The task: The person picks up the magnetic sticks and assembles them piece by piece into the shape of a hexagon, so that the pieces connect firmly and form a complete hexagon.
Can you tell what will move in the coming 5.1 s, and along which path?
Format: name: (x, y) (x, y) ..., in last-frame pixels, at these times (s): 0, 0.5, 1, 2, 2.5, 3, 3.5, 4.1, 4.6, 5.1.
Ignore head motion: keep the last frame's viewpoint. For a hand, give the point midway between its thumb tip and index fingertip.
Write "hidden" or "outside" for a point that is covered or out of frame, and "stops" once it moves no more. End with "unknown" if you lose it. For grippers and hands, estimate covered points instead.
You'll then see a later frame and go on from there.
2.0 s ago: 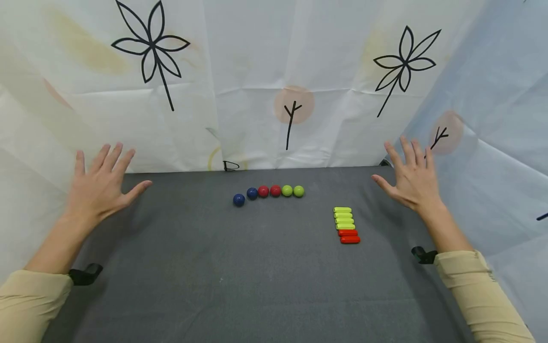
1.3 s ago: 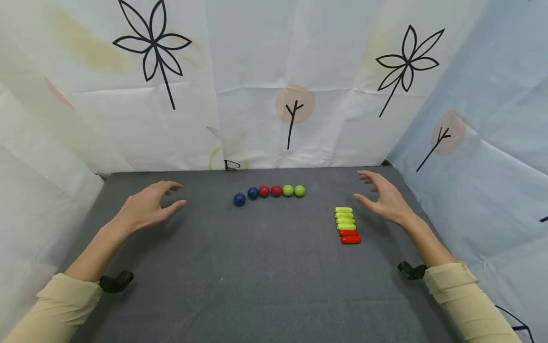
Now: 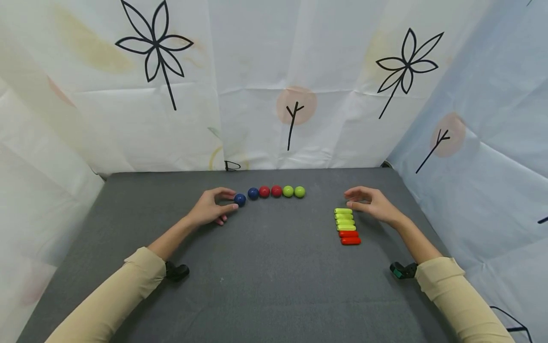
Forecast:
blue magnetic ball: (240, 200) (244, 200) (244, 200) (237, 238) (230, 261) stops
yellow magnetic stick: (343, 212) (343, 212) (343, 212) (343, 212) (343, 212) (343, 211) (343, 206) (311, 210) (276, 227) (250, 251)
left hand: (234, 201) (241, 200) (242, 201) (235, 240) (229, 263) stops
right hand: (347, 200) (346, 200) (347, 200) (350, 202) (349, 205) (347, 209) (348, 205) (317, 209) (283, 226) (255, 248)

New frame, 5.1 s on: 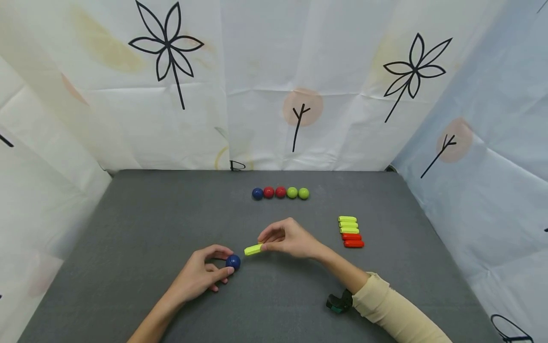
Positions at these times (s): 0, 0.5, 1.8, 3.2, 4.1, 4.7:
blue magnetic ball: (257, 193) (257, 193) (256, 194) (260, 229) (260, 251) (255, 251)
yellow magnetic stick: (253, 250) (248, 256) (247, 257) (246, 256) (244, 258) (239, 256)
left hand: (231, 265) (233, 263) (243, 259) (243, 259) (248, 257) (254, 253)
right hand: (259, 247) (252, 253) (254, 191) (257, 230) (257, 252) (256, 250)

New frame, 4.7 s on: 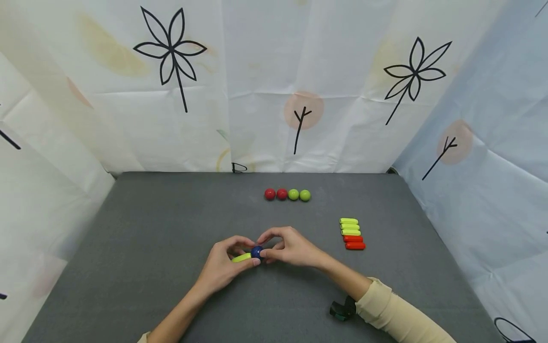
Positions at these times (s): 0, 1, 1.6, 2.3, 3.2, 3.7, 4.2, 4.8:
blue magnetic ball: (257, 252) (257, 254) (258, 256) (258, 255) (256, 256) (249, 256) (243, 256) (244, 258)
yellow magnetic stick: (348, 221) hidden (348, 221) (328, 217) (271, 252) (264, 251) stops
right hand: (258, 251) (325, 212) (351, 221) (330, 218) (273, 253) (266, 251) (264, 238) (269, 193)

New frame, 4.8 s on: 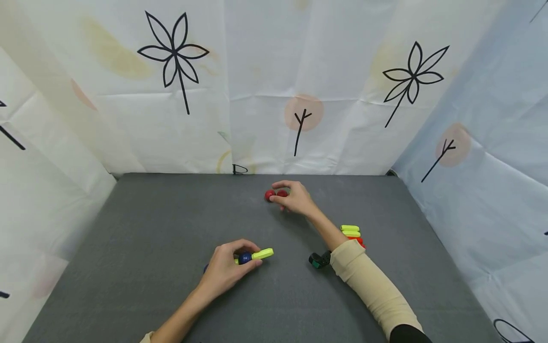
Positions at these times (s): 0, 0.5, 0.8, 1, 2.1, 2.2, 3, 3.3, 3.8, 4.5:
blue magnetic ball: (210, 270) (211, 269) (210, 269) (210, 269) (210, 269) (210, 269) (199, 270) stops
red magnetic ball: (270, 195) (269, 196) (268, 197) (267, 197) (278, 247) (278, 248) (269, 253) stops
yellow magnetic stick: (236, 261) (237, 261) (236, 261) (237, 262) (236, 261) (235, 261) (211, 267) stops
yellow magnetic stick: (263, 253) (263, 254) (263, 253) (263, 253) (261, 253) (262, 253) (253, 256) stops
right hand: (269, 194) (268, 195) (266, 196) (266, 198) (278, 250) (278, 251) (271, 253) (287, 243) (334, 220) (351, 227)

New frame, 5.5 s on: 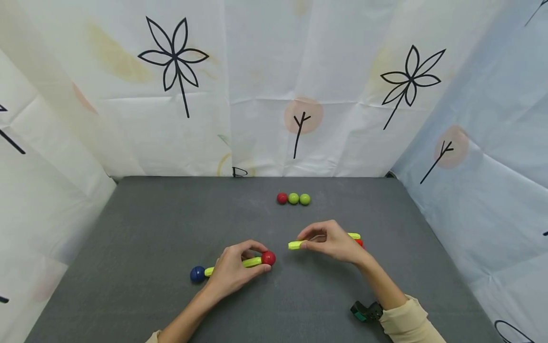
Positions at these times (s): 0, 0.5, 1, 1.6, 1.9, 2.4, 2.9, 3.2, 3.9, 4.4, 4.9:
blue magnetic ball: (198, 274) (196, 273) (184, 276) (182, 277) (183, 278) (182, 277) (183, 278) (182, 278) (182, 277) (176, 273) (170, 271)
red magnetic ball: (268, 258) (266, 257) (255, 261) (254, 261) (254, 262) (254, 262) (255, 262) (254, 261) (254, 261) (249, 260) hidden
red magnetic ball: (282, 198) (282, 198) (282, 198) (282, 198) (281, 198) (280, 199) (275, 207) (282, 225) (288, 251) (282, 255) (276, 255)
yellow magnetic stick: (210, 272) (209, 271) (203, 273) (202, 275) (202, 274) (202, 274) (201, 275) (202, 275) (202, 274) (194, 272) (189, 270)
yellow magnetic stick: (252, 262) (250, 261) (246, 264) (245, 264) (245, 265) (245, 265) (245, 264) (245, 264) (244, 264) (231, 265) (218, 267)
yellow magnetic stick: (298, 245) (283, 253) (272, 257) (272, 258) (272, 258) (272, 258) (272, 258) (272, 258) (272, 257) (264, 258) (260, 259)
right hand: (300, 247) (283, 254) (272, 257) (281, 202) (281, 196) (277, 198) (274, 208) (281, 227) (286, 253) (280, 256) (276, 256)

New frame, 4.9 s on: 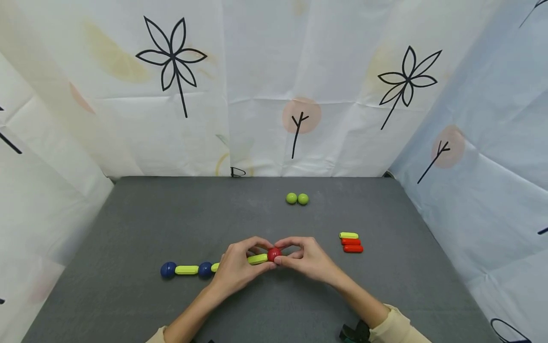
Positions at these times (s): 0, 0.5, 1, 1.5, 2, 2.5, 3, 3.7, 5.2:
blue magnetic ball: (168, 271) (167, 270) (168, 268) (169, 268) (168, 269) (168, 269) (162, 268) (157, 265) (157, 265)
blue magnetic ball: (205, 270) (204, 270) (204, 270) (204, 270) (205, 270) (204, 269) (198, 270) (192, 270) (192, 269)
red magnetic ball: (274, 254) (274, 256) (275, 260) (275, 260) (275, 259) (273, 258) (267, 258) (262, 261) (262, 259)
green magnetic ball: (291, 198) (291, 198) (291, 198) (291, 198) (291, 198) (291, 198) (291, 198) (291, 198) (293, 222)
yellow magnetic stick: (187, 270) (185, 270) (186, 269) (187, 269) (186, 269) (186, 269) (180, 269) (175, 267) (175, 266)
yellow magnetic stick: (348, 235) (348, 235) (348, 235) (348, 233) (319, 241) (291, 256) (285, 257) (280, 260) (279, 257)
right hand: (274, 256) (314, 231) (347, 231) (350, 234) (321, 243) (292, 259) (285, 258) (289, 203) (292, 224)

